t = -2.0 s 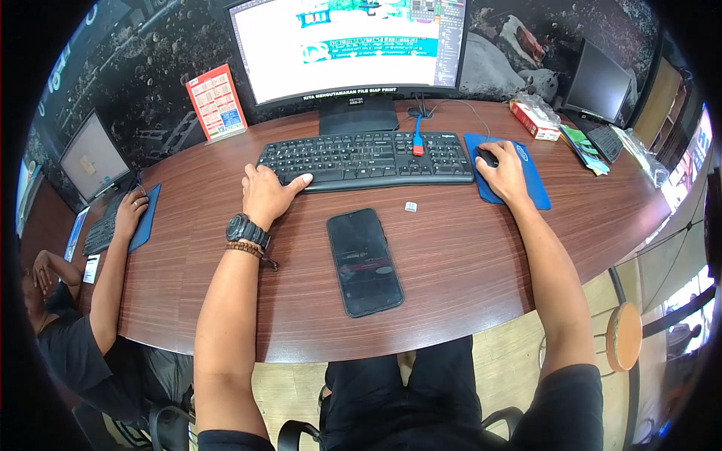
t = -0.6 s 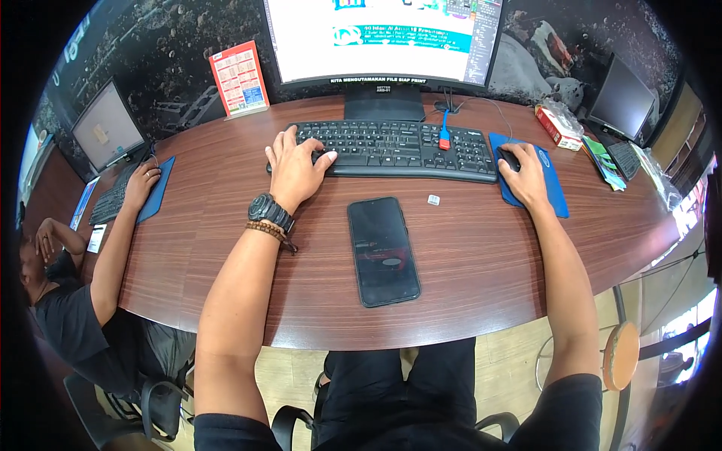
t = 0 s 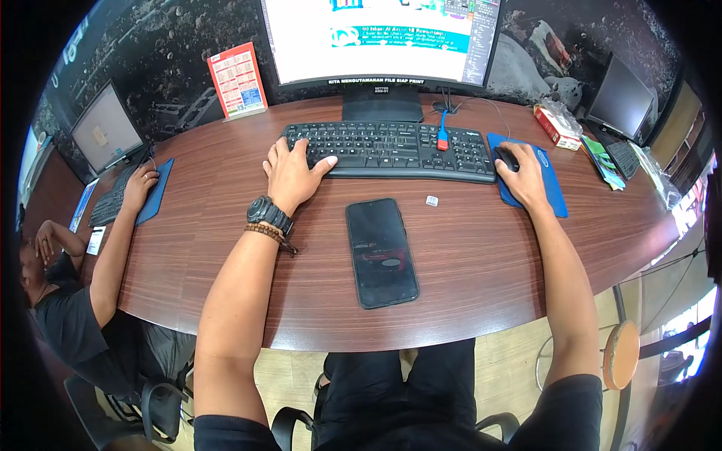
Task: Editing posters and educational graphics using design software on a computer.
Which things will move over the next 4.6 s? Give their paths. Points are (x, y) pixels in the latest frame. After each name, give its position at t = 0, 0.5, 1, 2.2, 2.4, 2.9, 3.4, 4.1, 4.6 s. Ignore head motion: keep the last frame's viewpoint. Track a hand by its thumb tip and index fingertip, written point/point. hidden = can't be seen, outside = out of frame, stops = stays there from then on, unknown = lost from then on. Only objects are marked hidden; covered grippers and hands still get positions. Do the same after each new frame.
left hand: (332, 160)/(302, 142) (332, 160)/(302, 142) (332, 160)/(302, 142) (331, 161)/(301, 142) (331, 161)/(301, 142) (331, 161)/(302, 142) (332, 161)/(302, 142) (359, 153)/(340, 130) unknown

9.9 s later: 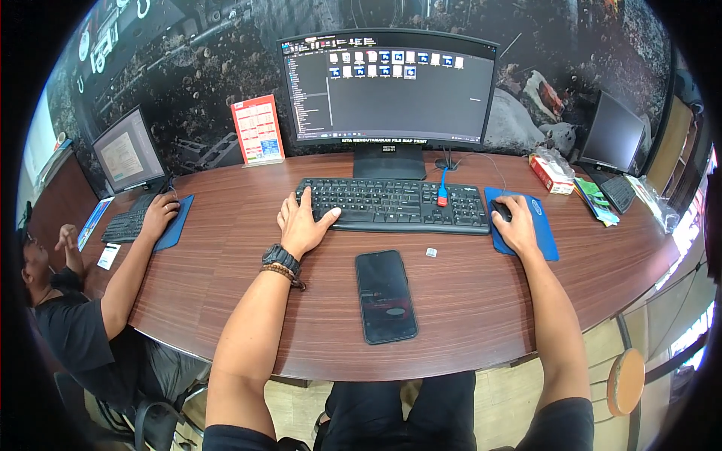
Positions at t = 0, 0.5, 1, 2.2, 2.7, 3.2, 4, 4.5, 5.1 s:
right hand: (497, 213)/(500, 200) (493, 213)/(498, 199) (495, 216)/(488, 215) (496, 212)/(499, 199) stops

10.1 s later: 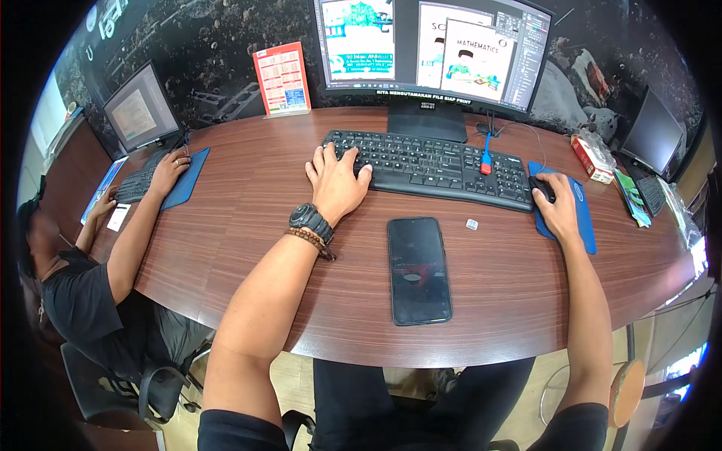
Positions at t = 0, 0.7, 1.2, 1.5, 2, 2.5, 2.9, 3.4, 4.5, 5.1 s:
right hand: (537, 192)/(540, 178) (539, 194)/(542, 179) (539, 193)/(542, 178) (539, 193)/(542, 178) (539, 193)/(542, 178) (540, 194)/(543, 181) (480, 182)/(480, 170) (539, 184)/(542, 173) (539, 193)/(541, 178) (541, 193)/(542, 177)

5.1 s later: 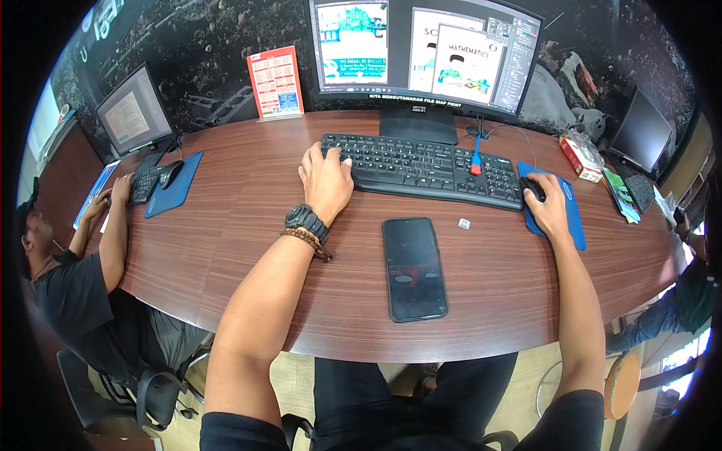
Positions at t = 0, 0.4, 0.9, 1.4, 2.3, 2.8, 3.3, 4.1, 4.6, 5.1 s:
left hand: (346, 162)/(336, 152) (350, 163)/(335, 151) (352, 164)/(335, 151) (353, 164)/(336, 151) (361, 165)/(339, 153) stops
right hand: (530, 192)/(531, 177) (529, 192)/(531, 177) (529, 192)/(531, 177) (530, 192)/(531, 179) (466, 176)/(467, 168) (529, 187)/(533, 177) stops

